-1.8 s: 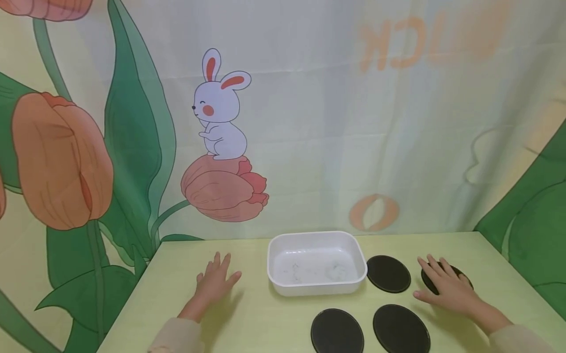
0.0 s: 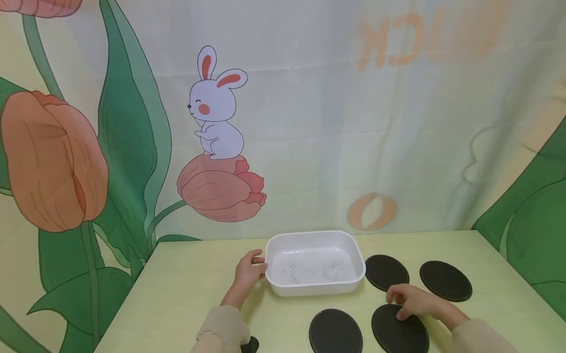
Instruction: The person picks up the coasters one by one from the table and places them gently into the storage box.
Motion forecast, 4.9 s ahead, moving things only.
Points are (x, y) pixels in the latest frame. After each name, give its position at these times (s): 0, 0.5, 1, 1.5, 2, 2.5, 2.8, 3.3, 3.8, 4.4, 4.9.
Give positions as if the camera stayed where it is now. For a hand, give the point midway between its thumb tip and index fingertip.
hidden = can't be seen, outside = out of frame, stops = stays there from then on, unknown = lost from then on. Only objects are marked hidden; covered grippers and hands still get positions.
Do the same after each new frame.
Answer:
round black coaster: (400, 329) (400, 329) (402, 328) (404, 329) (366, 307) (331, 272) (319, 265) (310, 258) (305, 260) (304, 264) (304, 266)
right hand: (385, 300) (387, 301) (391, 298) (395, 294) (367, 275) (342, 252) (333, 248) (324, 245) (319, 248) (318, 250) (319, 254)

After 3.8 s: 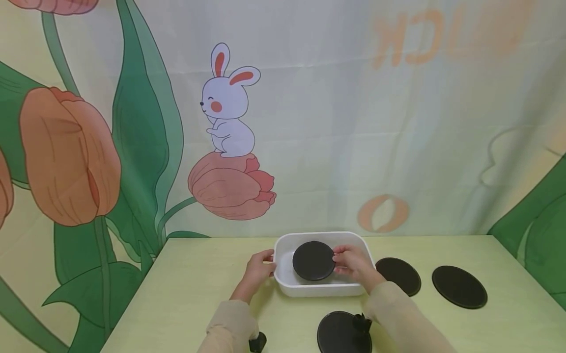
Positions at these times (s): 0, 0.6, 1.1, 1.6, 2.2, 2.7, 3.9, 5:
right hand: (328, 249) (327, 251) (328, 255) (329, 249) (332, 266) (344, 294) (344, 309) (347, 311)

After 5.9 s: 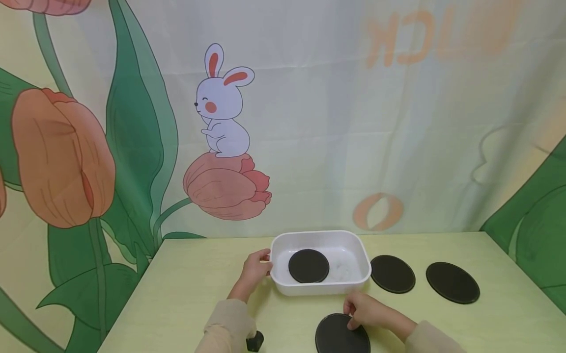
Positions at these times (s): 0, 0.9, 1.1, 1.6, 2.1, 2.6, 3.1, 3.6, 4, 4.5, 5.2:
round black coaster: (342, 337) (343, 339) (343, 339) (344, 340) (343, 338) (327, 319) (309, 262) (308, 256) (308, 261) stops
right hand: (343, 310) (346, 311) (346, 311) (346, 313) (344, 306) (333, 285) (323, 247) (322, 245) (322, 249) (323, 254) (326, 256)

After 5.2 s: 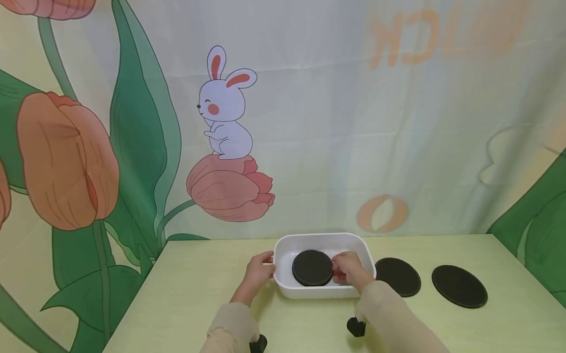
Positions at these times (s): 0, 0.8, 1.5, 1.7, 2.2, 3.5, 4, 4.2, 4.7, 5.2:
round black coaster: (398, 277) (398, 277) (398, 277) (398, 277) (398, 278) (394, 288) (395, 288) (396, 288) (408, 272) (400, 244)
right hand: (330, 258) (355, 233) (381, 240) (386, 244) (389, 252) (395, 269) (395, 269) (398, 265) (410, 248) (407, 229)

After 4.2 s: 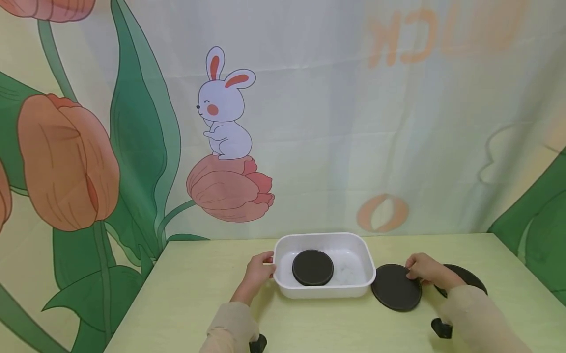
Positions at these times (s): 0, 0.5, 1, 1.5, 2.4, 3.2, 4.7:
round black coaster: (396, 287) (408, 271) (399, 243) (366, 243) (321, 254) (314, 263) (314, 266)
right hand: (398, 264) (410, 248) (407, 228) (377, 230) (335, 242) (329, 251) (350, 240)

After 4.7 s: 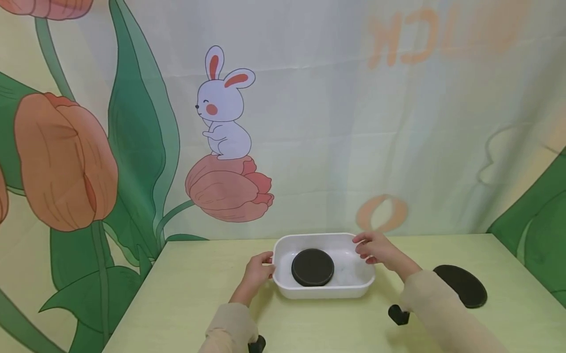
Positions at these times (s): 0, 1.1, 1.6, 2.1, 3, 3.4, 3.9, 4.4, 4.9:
round black coaster: (461, 285) (461, 285) (461, 285) (459, 286) (445, 296) (442, 298) stops
right hand: (349, 240) (416, 244) (429, 254) (436, 262) (438, 277) (440, 282) (439, 282) (440, 282) (440, 275)

